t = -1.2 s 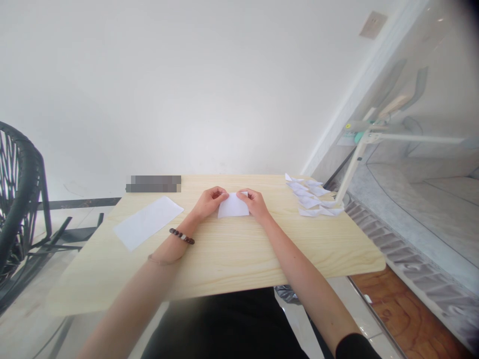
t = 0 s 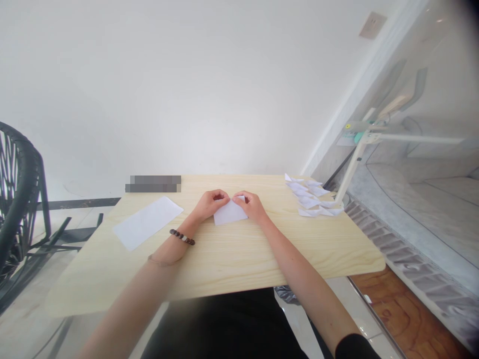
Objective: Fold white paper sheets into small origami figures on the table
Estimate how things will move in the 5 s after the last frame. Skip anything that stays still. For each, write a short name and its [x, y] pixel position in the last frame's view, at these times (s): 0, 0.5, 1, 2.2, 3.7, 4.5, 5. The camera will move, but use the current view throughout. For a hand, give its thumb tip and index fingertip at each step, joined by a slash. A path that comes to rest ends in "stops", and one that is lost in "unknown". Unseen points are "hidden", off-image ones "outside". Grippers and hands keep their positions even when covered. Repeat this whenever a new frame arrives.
folded white paper sheet: [231, 210] [230, 210] [234, 206] [238, 204] [227, 208] [238, 205] [238, 205]
right hand: [236, 199]/[234, 200] [236, 200]/[234, 199] [240, 195]/[238, 196] [246, 192]/[244, 194] [244, 195]/[240, 200] [250, 191]/[245, 194] [251, 191]/[247, 194]

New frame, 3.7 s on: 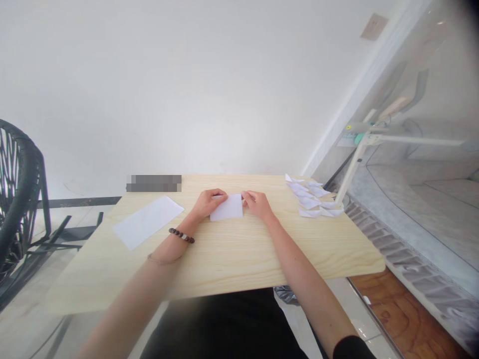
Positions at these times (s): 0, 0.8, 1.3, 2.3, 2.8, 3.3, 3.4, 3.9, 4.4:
folded white paper sheet: [227, 207] [238, 205] [238, 205] [235, 205] [236, 204] [236, 204] [236, 204] [236, 204] [231, 207]

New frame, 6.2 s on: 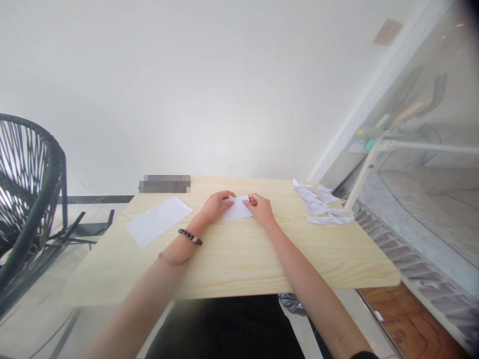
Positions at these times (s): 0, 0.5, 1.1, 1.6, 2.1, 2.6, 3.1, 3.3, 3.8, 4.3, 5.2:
right hand: [246, 202]/[245, 201] [244, 204]/[243, 204] [245, 204]/[240, 200] [242, 209]/[236, 205] [242, 209]/[235, 206] [243, 209]/[235, 208] [244, 208]/[239, 209] [243, 208]/[239, 209] [243, 208]/[241, 206] [243, 205]/[242, 206] [243, 205]/[240, 210]

